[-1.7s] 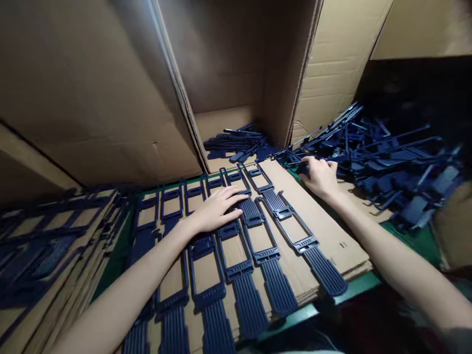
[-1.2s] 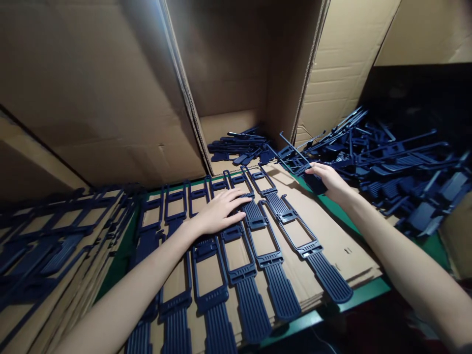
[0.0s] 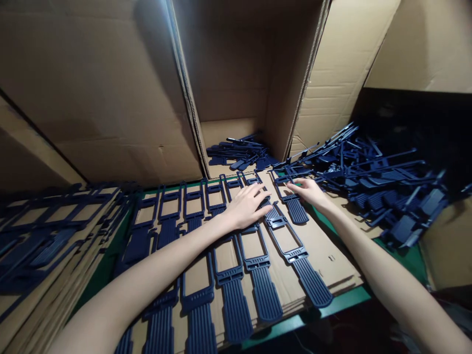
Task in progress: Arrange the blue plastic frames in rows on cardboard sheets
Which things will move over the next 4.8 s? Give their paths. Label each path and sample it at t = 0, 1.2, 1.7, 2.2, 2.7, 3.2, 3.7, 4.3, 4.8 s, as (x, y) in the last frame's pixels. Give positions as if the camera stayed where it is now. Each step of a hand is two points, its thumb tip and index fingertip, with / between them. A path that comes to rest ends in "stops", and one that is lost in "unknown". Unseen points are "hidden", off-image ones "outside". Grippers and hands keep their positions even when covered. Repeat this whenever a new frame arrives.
right hand: (285, 185)/(287, 188) (285, 188)/(281, 189) (282, 186)/(276, 185) (304, 175)/(303, 172) (313, 183)/(310, 179) (306, 184)/(308, 189) (306, 189)/(310, 183) (301, 189)/(309, 190) (300, 190)/(310, 194)

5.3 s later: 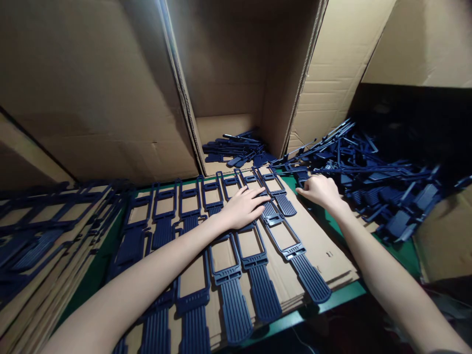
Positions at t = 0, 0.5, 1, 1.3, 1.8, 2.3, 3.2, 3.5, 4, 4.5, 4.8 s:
blue plastic frame: (313, 181) (312, 181) (316, 178) (312, 171) (310, 164) (319, 173) (304, 194) (305, 193) (308, 194) (310, 200) (310, 200)
left hand: (264, 207)/(271, 200) (265, 207)/(272, 200) (264, 207)/(271, 200) (264, 207)/(271, 200) (265, 207)/(271, 200) (270, 217)/(272, 200) (264, 212)/(274, 203) stops
right hand: (297, 189)/(307, 195) (294, 190)/(308, 199) (311, 162)/(319, 175) (317, 160)/(315, 170) (309, 166)/(305, 158) (311, 165)/(311, 162) (299, 180)/(289, 171) (301, 178)/(290, 168) (302, 180)/(290, 171) (300, 187)/(285, 176) (301, 187)/(285, 176)

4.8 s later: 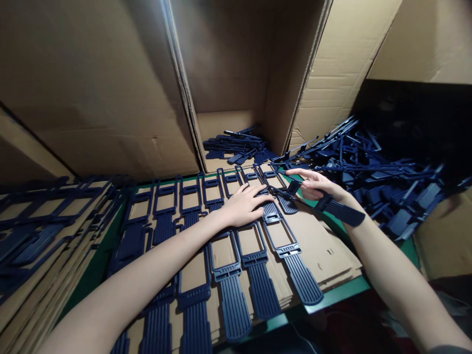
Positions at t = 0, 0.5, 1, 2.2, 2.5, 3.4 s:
blue plastic frame: (311, 198) (310, 193) (315, 200) (314, 230) (315, 231) (312, 234)
right hand: (303, 184)/(287, 174) (300, 181)/(291, 179) (302, 173)/(299, 181) (296, 201)/(308, 209) (301, 191)/(310, 198) (298, 230)/(306, 226)

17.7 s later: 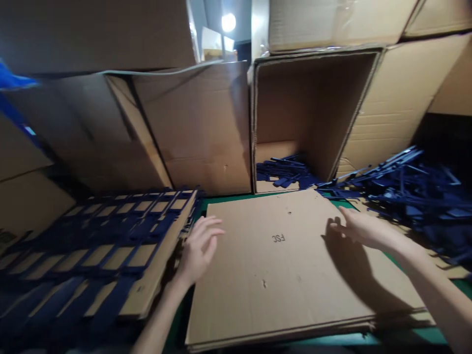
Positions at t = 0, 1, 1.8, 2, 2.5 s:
blue plastic frame: hidden hidden (289, 175) (245, 222) (243, 230)
left hand: (211, 235)/(222, 234) (225, 201)/(223, 198) (218, 203)/(222, 204) (219, 204)/(224, 204) (238, 215)/(239, 217)

